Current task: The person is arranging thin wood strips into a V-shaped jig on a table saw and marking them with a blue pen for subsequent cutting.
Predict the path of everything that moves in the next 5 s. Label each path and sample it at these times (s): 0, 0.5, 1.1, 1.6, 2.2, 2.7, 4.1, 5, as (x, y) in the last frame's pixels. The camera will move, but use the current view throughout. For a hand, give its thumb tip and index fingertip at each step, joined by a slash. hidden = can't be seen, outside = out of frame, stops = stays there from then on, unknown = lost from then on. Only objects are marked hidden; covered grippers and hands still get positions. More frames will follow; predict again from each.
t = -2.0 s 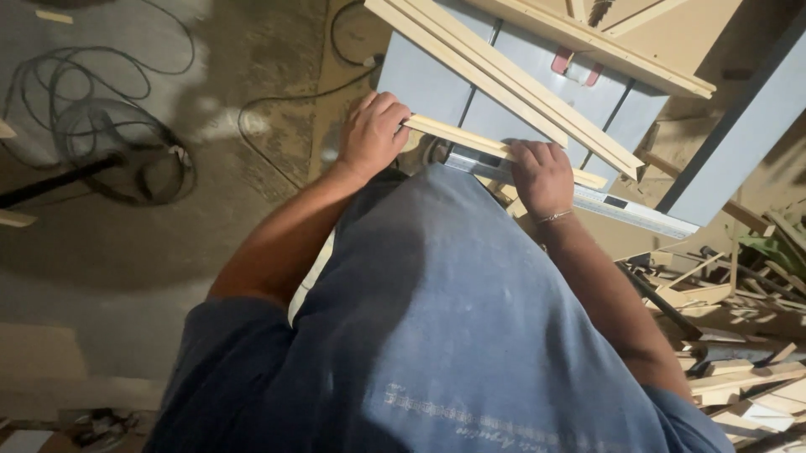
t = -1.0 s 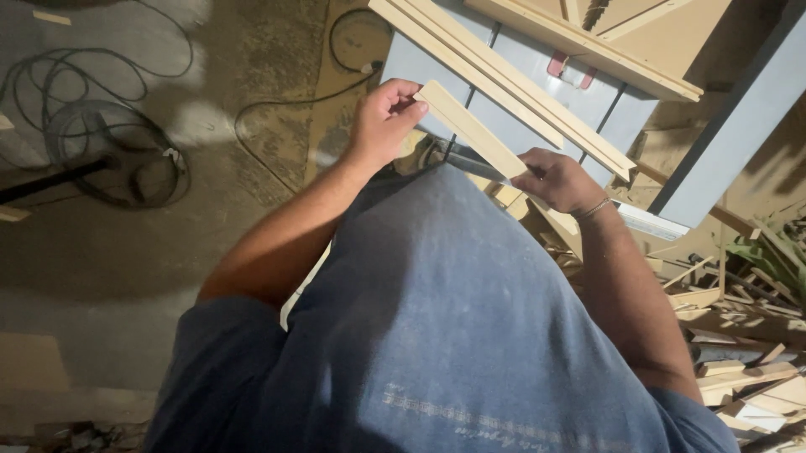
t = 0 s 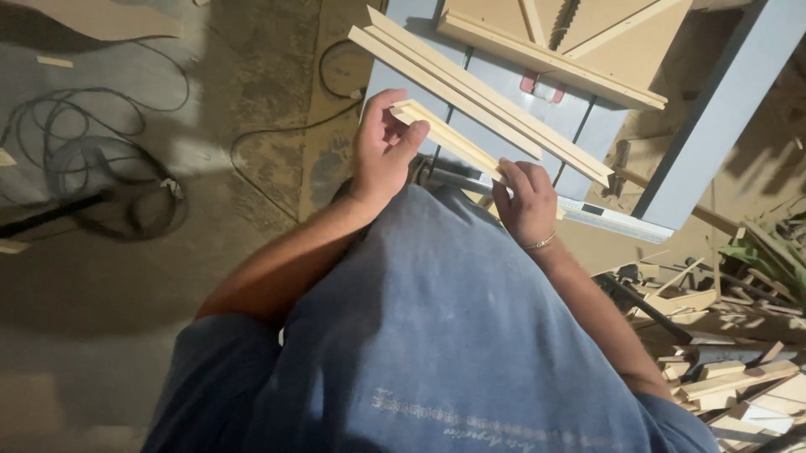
thin mitered wood strip: (474, 156) (475, 163) (590, 125) (583, 117) (582, 97) (591, 100) (604, 103) (609, 107)
thin mitered wood strip: (476, 151) (478, 158) (598, 129) (585, 112) (586, 93) (595, 96) (607, 98) (612, 101)
left hand: (422, 124)/(402, 94) (415, 127)/(398, 106) (626, 133)/(686, 59) (550, 121)/(571, 105) (576, 108)/(583, 102) (574, 103)/(578, 98) (581, 102)/(580, 93) (600, 108)/(601, 108)
right hand: (502, 180)/(502, 163) (493, 185)/(499, 167) (539, 164)/(557, 143) (615, 112)/(606, 122) (599, 94)/(581, 103) (632, 124)/(632, 121) (638, 123)/(627, 127) (633, 121)/(636, 115)

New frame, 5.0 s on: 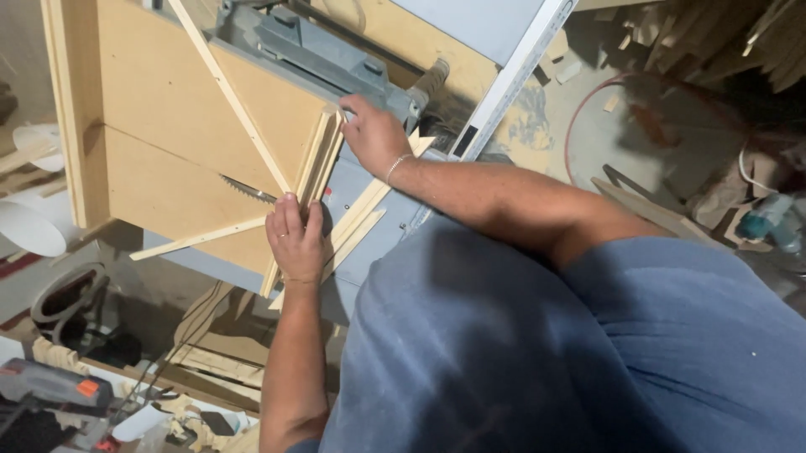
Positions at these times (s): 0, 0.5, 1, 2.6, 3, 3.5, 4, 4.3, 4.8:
left hand: (315, 211)/(317, 204) (318, 212)/(323, 203) (322, 209)/(323, 203) (264, 283)/(273, 293) (290, 275)/(277, 291) (299, 264)/(289, 280) stops
right hand: (343, 125)/(342, 105) (348, 128)/(342, 110) (359, 123)/(352, 132) unknown

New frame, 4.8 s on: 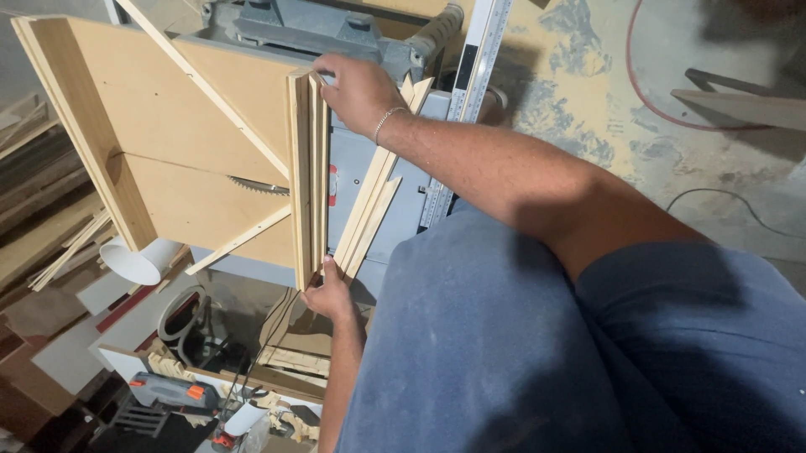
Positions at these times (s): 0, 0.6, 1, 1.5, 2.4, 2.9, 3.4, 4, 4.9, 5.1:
left hand: (325, 259)/(323, 282) (324, 263)/(308, 287) (322, 266)/(309, 285) (323, 266)/(311, 285) (322, 267)/(312, 286) (322, 267)/(313, 282) (324, 266)/(325, 280) (323, 266)/(332, 293) (331, 264)/(337, 264) (346, 240)/(333, 233)
right hand: (326, 89)/(314, 71) (324, 89)/(313, 73) (333, 88)/(332, 93) (331, 88)/(329, 88) (331, 89)/(334, 97) (333, 89)/(333, 97) (335, 88)/(330, 92) (322, 89)/(323, 95) (329, 88)/(330, 97) (327, 87)/(330, 92)

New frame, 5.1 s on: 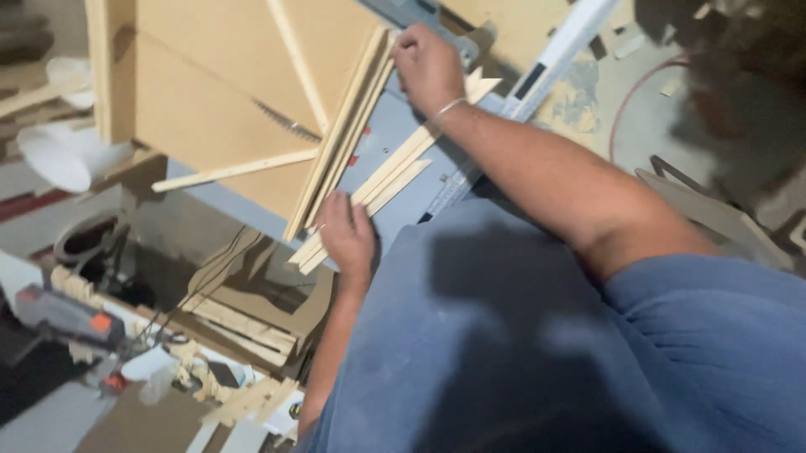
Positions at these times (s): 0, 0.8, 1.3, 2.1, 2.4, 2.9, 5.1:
thin mitered wood strip: (351, 133) (354, 136) (354, 133) (355, 136) (350, 145) (340, 176) hidden
thin mitered wood strip: (346, 131) (350, 133) (349, 131) (350, 134) (347, 144) (336, 175) hidden
left hand: (355, 206)/(343, 196) (386, 198)/(344, 180) (386, 196)/(342, 179) (392, 194)/(345, 179) (390, 196)/(339, 184) (397, 195)/(346, 184) (395, 94)/(332, 112)
right hand: (398, 53)/(399, 58) (399, 51)/(398, 59) (400, 50)/(398, 54) (406, 49)/(390, 37) (402, 53)/(395, 50) (355, 118)/(336, 89) (311, 431)/(313, 435)

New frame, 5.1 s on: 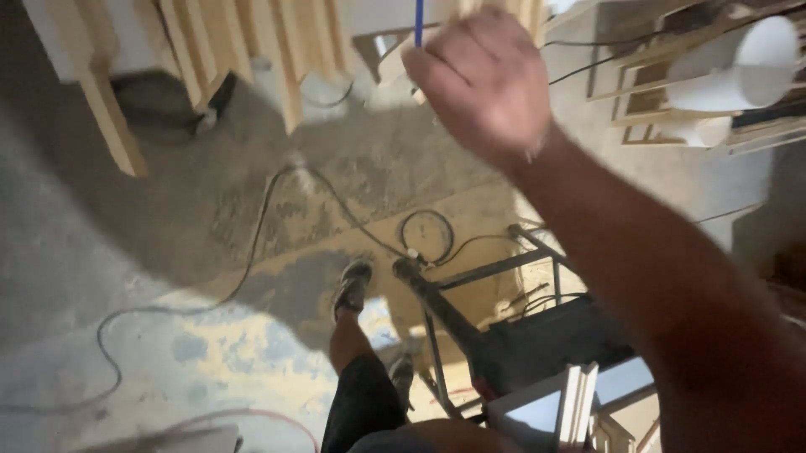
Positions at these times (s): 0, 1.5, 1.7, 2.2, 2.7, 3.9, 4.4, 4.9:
blue pen: (419, 28) outside outside outside hidden outside outside outside
left hand: outside/(609, 452) outside outside outside (600, 450)/(612, 445) (600, 450)/(594, 443) outside outside/(606, 449)
right hand: (427, 50)/(424, 58) outside outside outside outside outside outside outside

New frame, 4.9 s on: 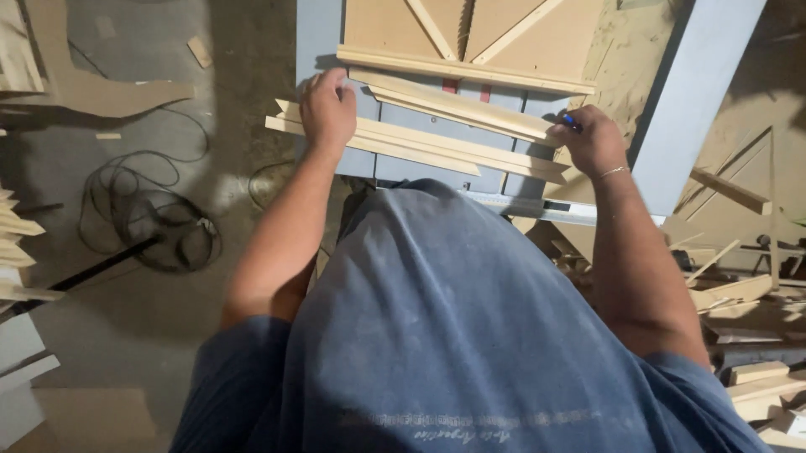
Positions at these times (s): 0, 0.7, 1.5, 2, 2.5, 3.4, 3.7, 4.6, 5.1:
thin mitered wood strip: (453, 102) (406, 169) (442, 174) stops
thin mitered wood strip: (463, 118) (484, 122) (484, 122) (484, 122) (484, 122) (484, 122) (484, 122) (472, 107) (431, 108)
thin mitered wood strip: (373, 146) (373, 146) (337, 130) (567, 76) (499, 119) (502, 105) (485, 108) (473, 99) (474, 92)
blue pen: (570, 121) (521, 194) (456, 148) (557, 105) (611, 150) (616, 135) (609, 128) (601, 119) (604, 112)
left hand: (347, 89)/(348, 75) (321, 152)/(321, 149) (210, 76)/(222, 76) (465, 130)/(459, 103) (425, 114)/(426, 104) (429, 112)/(428, 111) (430, 117)/(427, 121) (439, 93)/(436, 99) (434, 91)/(428, 93)
right hand: (554, 127)/(559, 126) (508, 196)/(510, 189) (428, 166)/(432, 131) (525, 88)/(525, 93) (599, 126)/(605, 129) (596, 123)/(610, 115) (592, 120)/(592, 114) (578, 115)/(590, 113) (591, 105)/(593, 112)

